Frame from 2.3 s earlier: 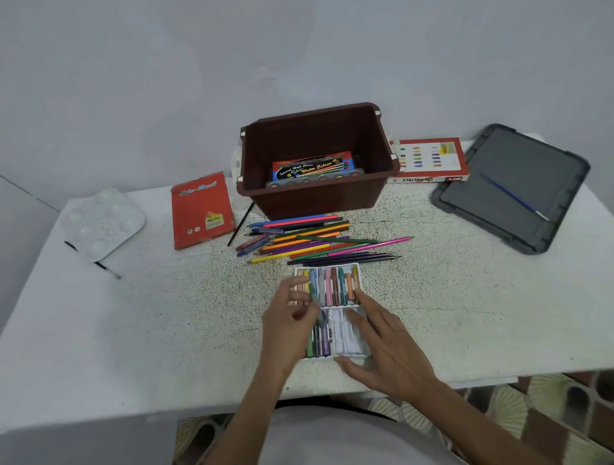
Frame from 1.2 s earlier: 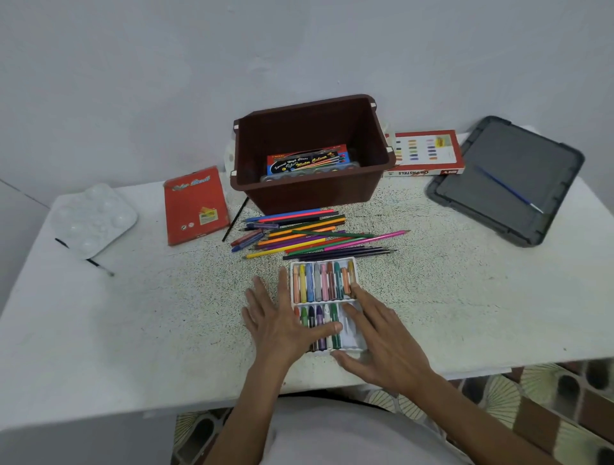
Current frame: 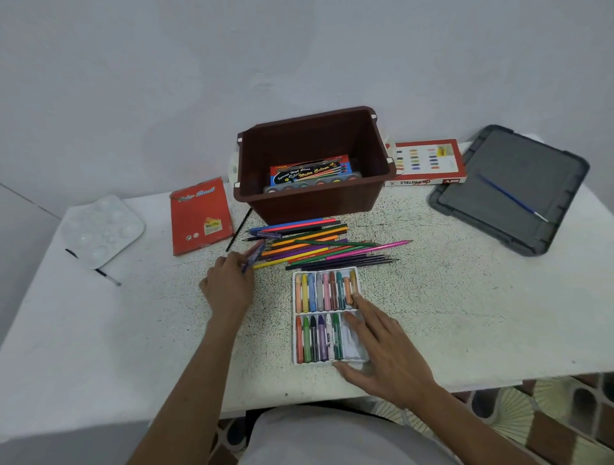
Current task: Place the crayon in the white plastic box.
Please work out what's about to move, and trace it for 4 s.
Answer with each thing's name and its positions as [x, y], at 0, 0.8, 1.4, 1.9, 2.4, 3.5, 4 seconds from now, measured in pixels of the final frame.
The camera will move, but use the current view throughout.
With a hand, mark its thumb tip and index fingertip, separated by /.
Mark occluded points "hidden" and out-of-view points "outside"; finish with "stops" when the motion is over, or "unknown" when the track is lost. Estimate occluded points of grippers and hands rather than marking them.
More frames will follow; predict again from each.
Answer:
blue crayon: [252, 256] [336, 325] [344, 334] stops
red crayon: [251, 248] [251, 248] [251, 248] [251, 248] [252, 247] [347, 334] [348, 335]
left hand: [248, 265]/[242, 259] [331, 315]/[335, 303] [345, 329]/[329, 278] [253, 270]/[246, 259] [243, 249]/[240, 247] [348, 322]/[347, 307] [349, 323]/[331, 282]
right hand: [334, 360]/[346, 314] [333, 361]/[356, 297] [333, 360]/[356, 295] [334, 360]/[356, 298] [332, 361]/[356, 296] [340, 362]/[356, 287] [339, 361]/[357, 287]

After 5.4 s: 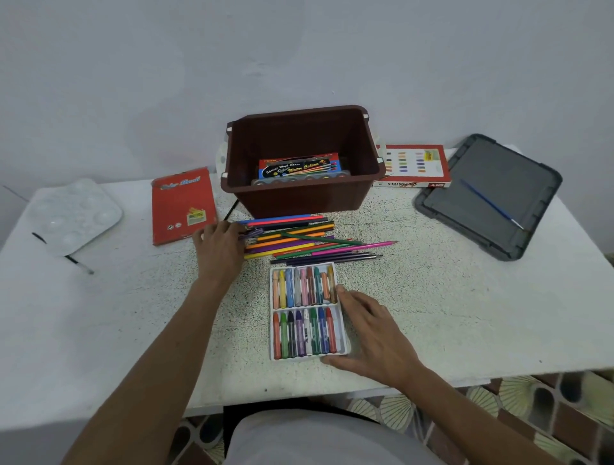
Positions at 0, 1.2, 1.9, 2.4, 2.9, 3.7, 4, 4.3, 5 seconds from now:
purple crayon: [249, 233] [336, 329] [338, 330] [338, 333] stops
left hand: [240, 240]/[237, 231] [337, 318]/[337, 305] [335, 317]/[306, 276] [309, 337]/[301, 301] [303, 314]/[291, 282] [302, 314]/[292, 282] [301, 316]/[291, 284] [300, 307]/[289, 269] [313, 247]/[314, 220]
right hand: [321, 356]/[341, 283] [319, 359]/[342, 281] [321, 358]/[338, 285] [328, 349]/[322, 308] [313, 312]/[310, 276] [313, 310]/[309, 276] [310, 312]/[305, 278] [316, 287]/[311, 251] [359, 242]/[365, 205]

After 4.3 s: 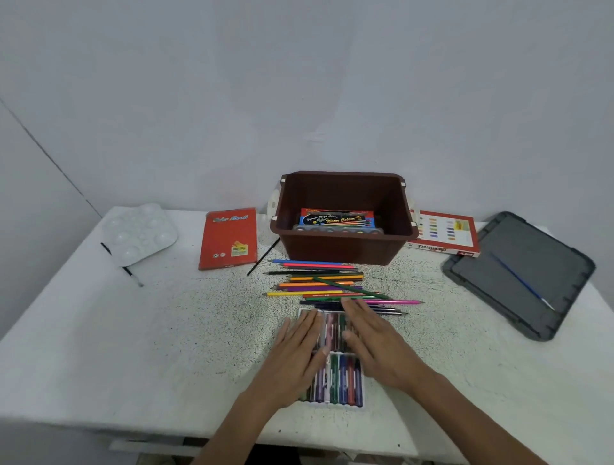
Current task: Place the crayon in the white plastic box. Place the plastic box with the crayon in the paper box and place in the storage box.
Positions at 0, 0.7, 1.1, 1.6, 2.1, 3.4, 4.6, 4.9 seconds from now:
red and white oil pastels paper box: [444, 232] [444, 232] [444, 232] [444, 232] [445, 227] [455, 294] [310, 314] [291, 314]
left hand: [327, 348]/[320, 311] [347, 292]/[350, 268] [408, 265]/[407, 250] [442, 250]/[422, 238] [431, 236]/[418, 234] [433, 287]/[416, 270] [318, 344]/[319, 276] [300, 352]/[310, 272]
right hand: [345, 331]/[344, 297] [391, 295]/[399, 262] [445, 274]/[458, 244] [492, 243]/[492, 229] [477, 240]/[469, 229] [498, 317]/[500, 312] [384, 284]/[371, 268] [346, 313]/[337, 301]

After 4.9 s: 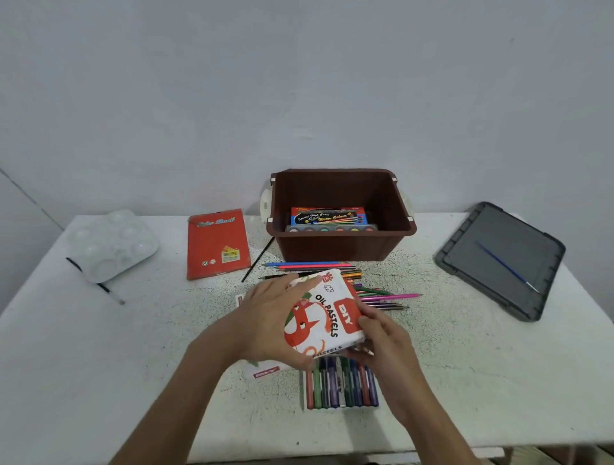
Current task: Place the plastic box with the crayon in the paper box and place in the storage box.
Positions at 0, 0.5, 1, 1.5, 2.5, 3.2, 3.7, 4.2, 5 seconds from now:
white plastic crayon tray: [339, 362] [339, 362] [339, 362] [337, 355] [375, 356] [363, 350] [351, 352] [350, 351] hidden
red and white oil pastels paper box: [302, 321] [294, 327] [274, 331] [218, 360] [261, 352] [281, 352] [288, 350] stops
dark green crayon: [347, 382] [347, 382] [347, 382] [347, 382] [365, 373] [347, 366] [342, 366] [341, 364] hidden
blue crayon: [356, 382] [356, 382] [356, 382] [356, 382] [369, 381] [347, 373] [342, 373] [341, 372] hidden
red crayon: [365, 382] [365, 382] [365, 382] [365, 382] [371, 387] [348, 380] [341, 380] [341, 380] hidden
purple crayon: [372, 383] [372, 383] [372, 383] [372, 383] [375, 395] [347, 387] hidden hidden hidden
left hand: [318, 361]/[318, 276] [308, 372]/[323, 287] [285, 376]/[302, 300] [228, 404]/[244, 325] [270, 396]/[292, 327] [290, 396]/[315, 331] [299, 396]/[320, 327] [301, 392]/[321, 326] [304, 394]/[325, 329]
right hand: [360, 316]/[349, 304] [336, 327]/[339, 325] [334, 344]/[312, 322] [362, 360]/[298, 352] [381, 398]/[338, 332] [356, 386]/[329, 324] [332, 393]/[334, 331] [372, 339]/[373, 328] [337, 346]/[331, 319]

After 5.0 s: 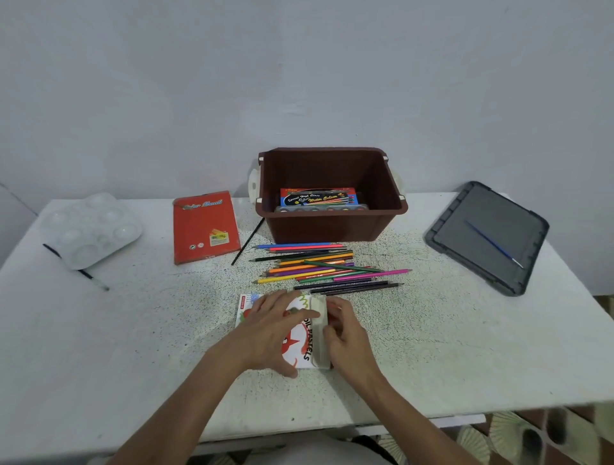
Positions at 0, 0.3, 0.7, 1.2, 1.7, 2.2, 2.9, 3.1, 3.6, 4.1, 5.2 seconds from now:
red and white oil pastels paper box: [283, 331] [285, 330] [289, 328] [289, 326] [289, 328] [291, 327] [288, 327] [289, 326] [297, 327] [348, 243] [322, 197]
left hand: [297, 372]/[317, 309] [297, 373]/[318, 308] [304, 370]/[313, 290] [308, 368]/[313, 288] [307, 370]/[314, 291] [314, 358]/[308, 293] [258, 310]/[241, 293] [264, 309]/[243, 294] [274, 319]/[262, 304] [304, 234]/[301, 221] [314, 210]/[302, 196]
right hand: [330, 325]/[324, 299] [319, 320]/[323, 286] [326, 322]/[337, 303] [331, 322]/[332, 315] [325, 324]/[322, 326] [345, 316]/[330, 310] [331, 317]/[325, 319] [321, 328]/[318, 331] [329, 323]/[328, 325] [394, 226]/[388, 229] [337, 194]/[345, 196]

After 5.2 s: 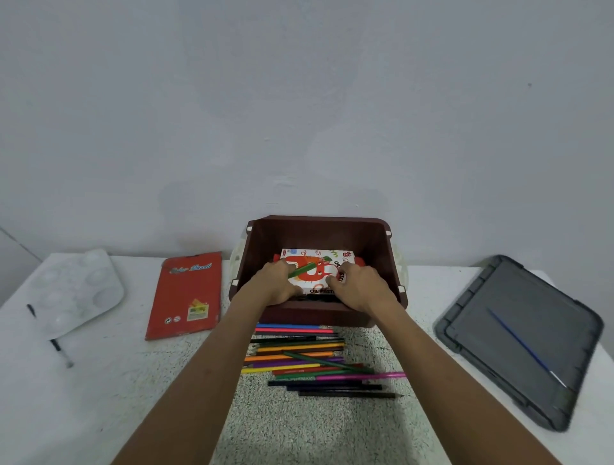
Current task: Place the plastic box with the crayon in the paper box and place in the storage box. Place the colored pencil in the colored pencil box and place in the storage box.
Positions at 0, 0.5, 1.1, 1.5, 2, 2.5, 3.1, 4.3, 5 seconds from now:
red colored pencil box: [186, 294] [186, 294] [186, 294] [187, 293] [173, 307] [158, 322] [203, 373] [319, 455] [318, 454]
left hand: [303, 289]/[293, 268] [299, 261]/[296, 259] [225, 285]/[230, 280] [164, 314]/[155, 300] [134, 323]/[143, 317] [84, 332]/[136, 329] [135, 434]/[218, 397] outside/[289, 444] outside/[285, 439]
right hand: [329, 274]/[341, 272] [339, 263]/[346, 265] [282, 282]/[289, 279] [181, 323]/[183, 299] [185, 311]/[195, 299] [173, 332]/[181, 328] [250, 366]/[250, 362] [393, 440]/[390, 419] [408, 410]/[407, 410]

